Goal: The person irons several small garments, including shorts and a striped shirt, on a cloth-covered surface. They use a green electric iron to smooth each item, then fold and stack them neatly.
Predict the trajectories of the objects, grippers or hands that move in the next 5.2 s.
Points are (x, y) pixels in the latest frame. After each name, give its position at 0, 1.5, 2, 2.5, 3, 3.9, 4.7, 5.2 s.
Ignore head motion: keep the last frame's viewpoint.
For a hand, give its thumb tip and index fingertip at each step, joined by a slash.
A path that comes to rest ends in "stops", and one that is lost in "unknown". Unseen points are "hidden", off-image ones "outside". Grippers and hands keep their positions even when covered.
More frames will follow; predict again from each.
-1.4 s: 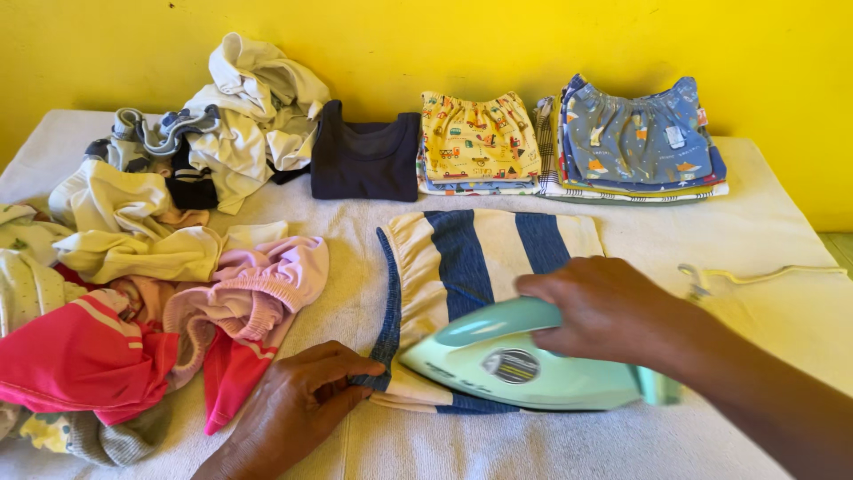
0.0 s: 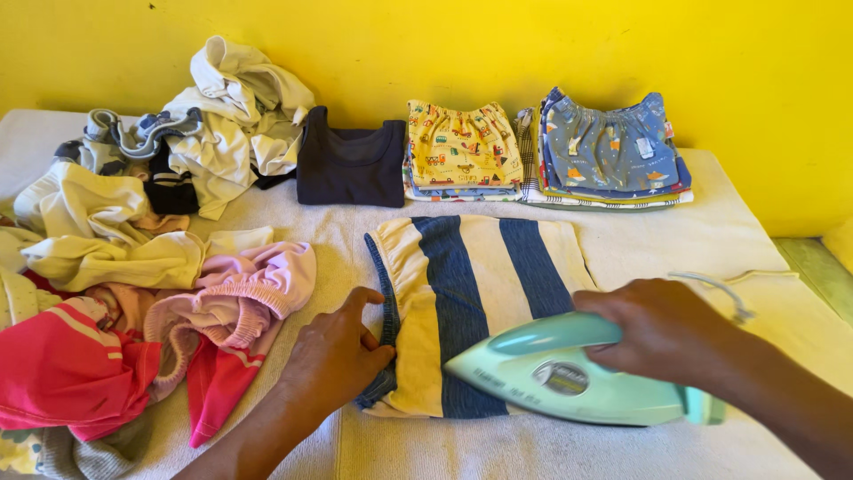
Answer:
mint green electric iron: (581, 373) (575, 305) (602, 291) (515, 272) (517, 263) (499, 240) (485, 233) (589, 305)
left hand: (386, 352)/(379, 301) (392, 295)/(367, 260) (395, 278)/(367, 245) (393, 268)/(361, 236) (388, 249)/(357, 224) (387, 245)/(361, 223) (389, 259)/(358, 230) (395, 309)/(367, 247)
right hand: (582, 357)/(578, 326) (571, 288)/(568, 261) (592, 275)/(587, 246) (517, 257)/(515, 228) (521, 247)/(515, 212) (504, 228)/(499, 198) (492, 223)/(488, 198) (582, 286)/(583, 269)

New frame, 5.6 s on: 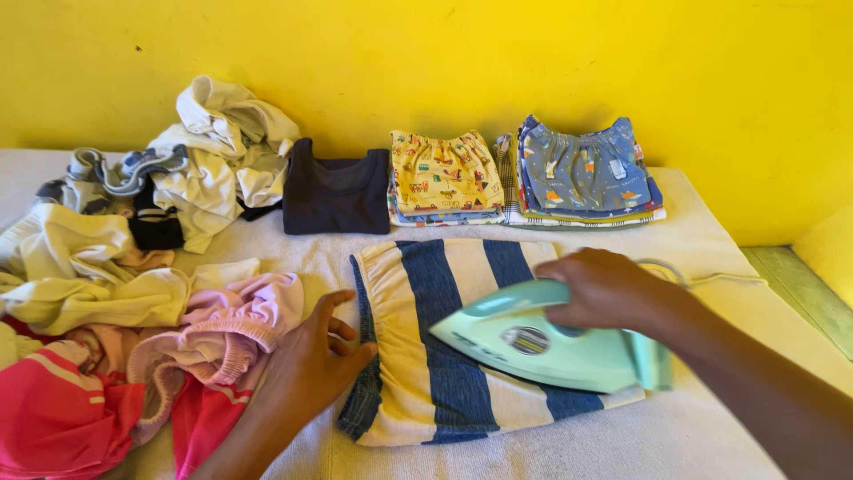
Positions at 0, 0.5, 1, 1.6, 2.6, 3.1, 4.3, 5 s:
mint green electric iron: (550, 339) (534, 411) (677, 323) (720, 271) (772, 279) (772, 279) (716, 269) (533, 284)
blue and white striped shorts: (473, 341) (473, 341) (498, 352) (497, 355) (511, 298) (499, 344) (486, 342) (485, 337)
left hand: (374, 355)/(351, 297) (386, 439)/(382, 421) (388, 453)/(386, 428) (384, 446)/(384, 429) (363, 325)/(361, 311) (366, 240)/(361, 242) (380, 288)/(324, 236) (367, 282)/(338, 244)
right hand: (549, 320)/(551, 303) (543, 396)/(539, 365) (672, 292)/(689, 266) (712, 290)/(733, 299) (672, 300)/(664, 289) (598, 236)/(594, 213) (709, 299)/(731, 302) (537, 268)/(523, 238)

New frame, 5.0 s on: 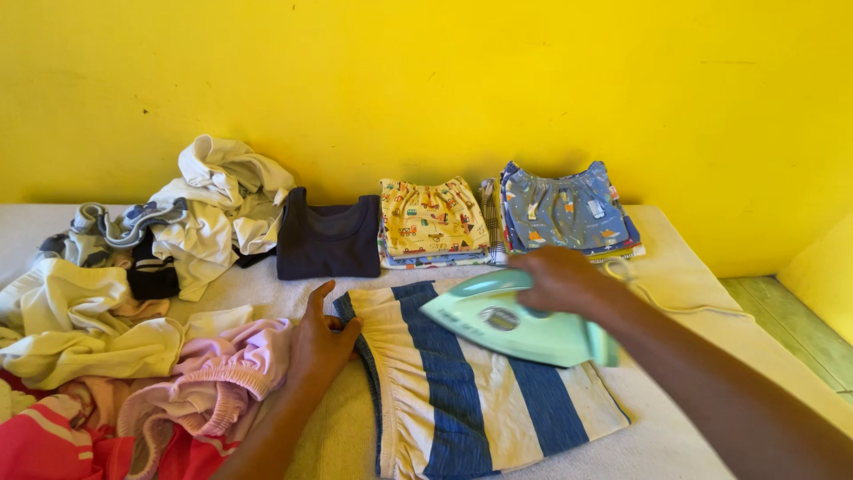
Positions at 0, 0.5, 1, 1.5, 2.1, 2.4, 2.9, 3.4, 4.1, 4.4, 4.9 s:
mint green electric iron: (520, 320) (461, 301) (517, 300) (454, 303) (451, 307) (503, 307) (503, 339) (578, 358) (587, 379) (535, 402) (614, 407)
left hand: (360, 323)/(331, 286) (353, 316)/(332, 293) (354, 318)/(337, 296) (353, 317)/(332, 296) (353, 309)/(342, 303) (374, 348)/(340, 303) (372, 352)/(342, 313) (375, 379)/(338, 308) (385, 402)/(345, 327) (408, 471)/(380, 380) (376, 474)/(358, 440)
right hand: (525, 303)/(510, 274) (470, 292)/(455, 261) (521, 288)/(509, 265) (464, 288)/(445, 260) (465, 294)/(452, 271) (513, 290)/(498, 265) (512, 321)/(506, 308) (581, 340)/(576, 330) (584, 361)/(579, 343) (541, 383)/(533, 364) (619, 392)/(616, 372)

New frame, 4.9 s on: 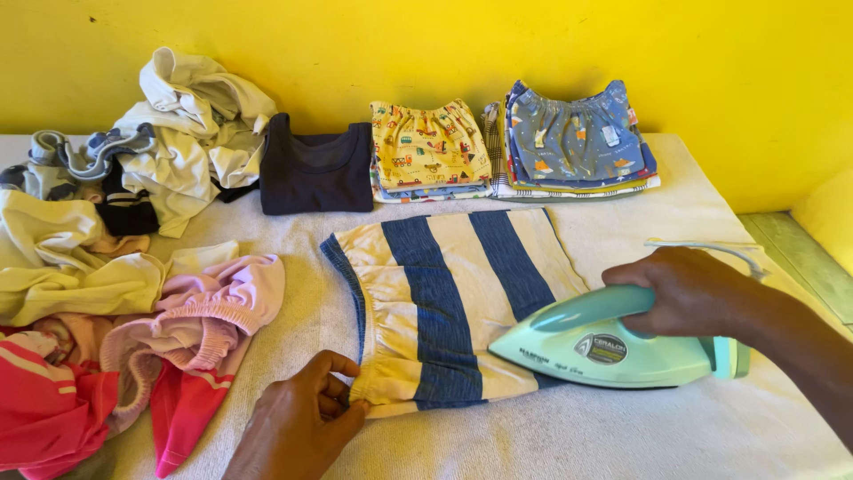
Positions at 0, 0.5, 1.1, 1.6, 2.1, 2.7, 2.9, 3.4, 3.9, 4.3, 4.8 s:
mint green electric iron: (616, 343) (541, 357) (491, 373) (525, 361) (603, 343) (541, 342) (587, 341) (573, 337) (492, 362) (583, 332) (524, 316)
left hand: (371, 404)/(353, 373) (357, 396)/(341, 376) (339, 403)/(340, 382) (369, 393)/(343, 382) (364, 397)/(342, 382) (361, 397)/(339, 383) (374, 383)/(345, 380) (352, 389)/(339, 393) (364, 382)/(347, 370) (374, 317)/(355, 291) (362, 312)/(349, 287)
right hand: (621, 329)/(619, 310) (548, 338)/(537, 320) (506, 359)/(494, 336) (527, 348)/(524, 323) (600, 325)/(590, 302) (542, 324)/(534, 301) (584, 324)/(575, 296) (575, 319)/(566, 296) (505, 343)/(500, 323) (578, 313)/(568, 289) (526, 294)/(513, 270)

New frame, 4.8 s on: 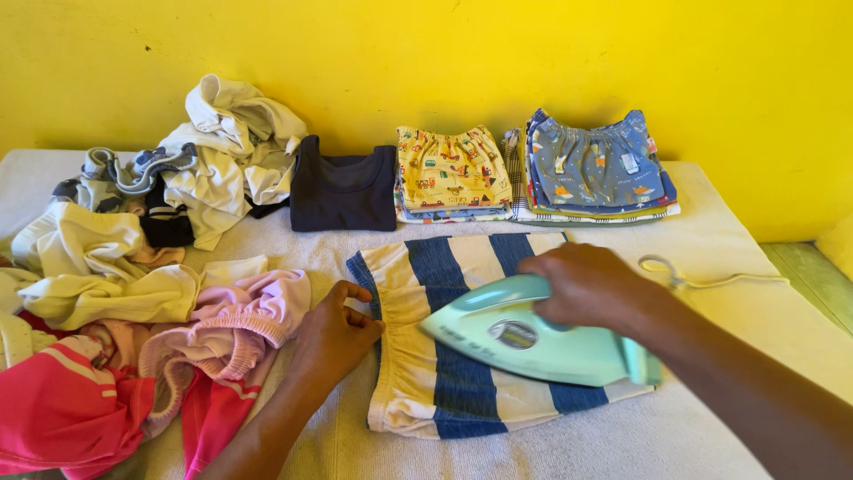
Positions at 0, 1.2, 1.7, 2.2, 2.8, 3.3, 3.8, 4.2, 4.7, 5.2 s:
mint green electric iron: (540, 335) (463, 332) (486, 331) (565, 375) (613, 323) (655, 365) (730, 379) (759, 385) (737, 381) (581, 382)
blue and white striped shorts: (485, 333) (485, 333) (485, 333) (485, 333) (485, 333) (485, 333) (485, 333) (488, 330) (468, 333) (465, 328)
left hand: (379, 327)/(366, 301) (424, 415)/(374, 318) (422, 414)/(374, 314) (438, 333)/(411, 279) (518, 350)/(488, 295) (523, 356)/(496, 297) (599, 403)/(588, 395) (597, 399)/(585, 391) (470, 278)/(465, 273) (389, 424)/(371, 347)
right hand: (542, 314)/(529, 289) (442, 291)/(431, 249) (472, 298)/(444, 252) (566, 353)/(561, 337) (611, 289)/(619, 258) (647, 325)/(649, 300) (728, 340)/(730, 310) (750, 348)/(758, 337) (727, 364)/(718, 338) (588, 368)/(574, 342)

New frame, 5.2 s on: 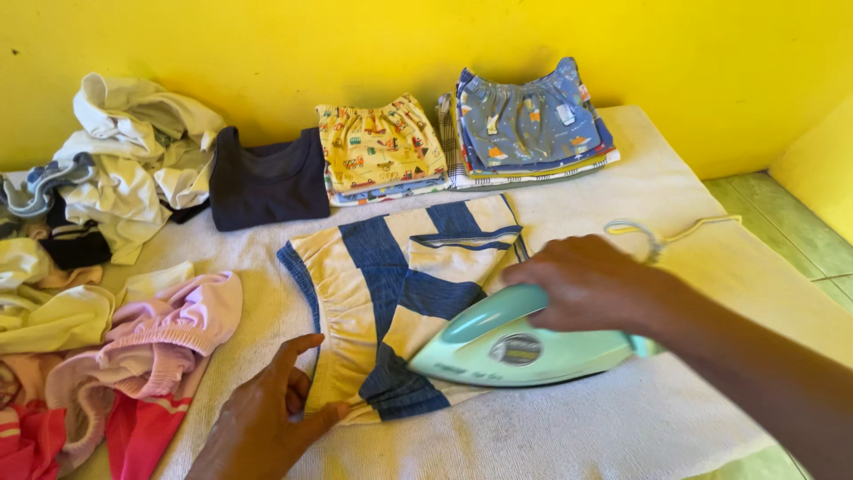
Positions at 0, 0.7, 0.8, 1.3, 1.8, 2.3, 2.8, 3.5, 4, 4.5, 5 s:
mint green electric iron: (530, 341) (514, 347) (551, 331) (440, 393) (589, 331) (614, 326) (533, 277) (509, 236) (431, 232) (392, 227) (487, 229)
blue and white striped shorts: (416, 304) (416, 304) (416, 304) (416, 304) (420, 305) (422, 308) (431, 315) (442, 298) (437, 305) stops
left hand: (344, 410)/(320, 336) (332, 386)/(318, 322) (332, 388)/(315, 323) (333, 383)/(312, 321) (421, 294)/(409, 262) (421, 334)/(425, 303) (397, 261)/(392, 235) (435, 327)/(427, 320) (293, 261)/(286, 246) (298, 261)/(289, 246) (310, 265)/(292, 240)
right hand: (535, 326)/(521, 303) (522, 329)/(516, 310) (552, 317)/(539, 299) (455, 367)/(446, 350) (584, 315)/(577, 297) (604, 295)/(598, 265) (536, 244)/(529, 212) (507, 212)/(492, 184) (436, 209)/(414, 181) (403, 204)/(384, 185) (492, 208)/(473, 182)

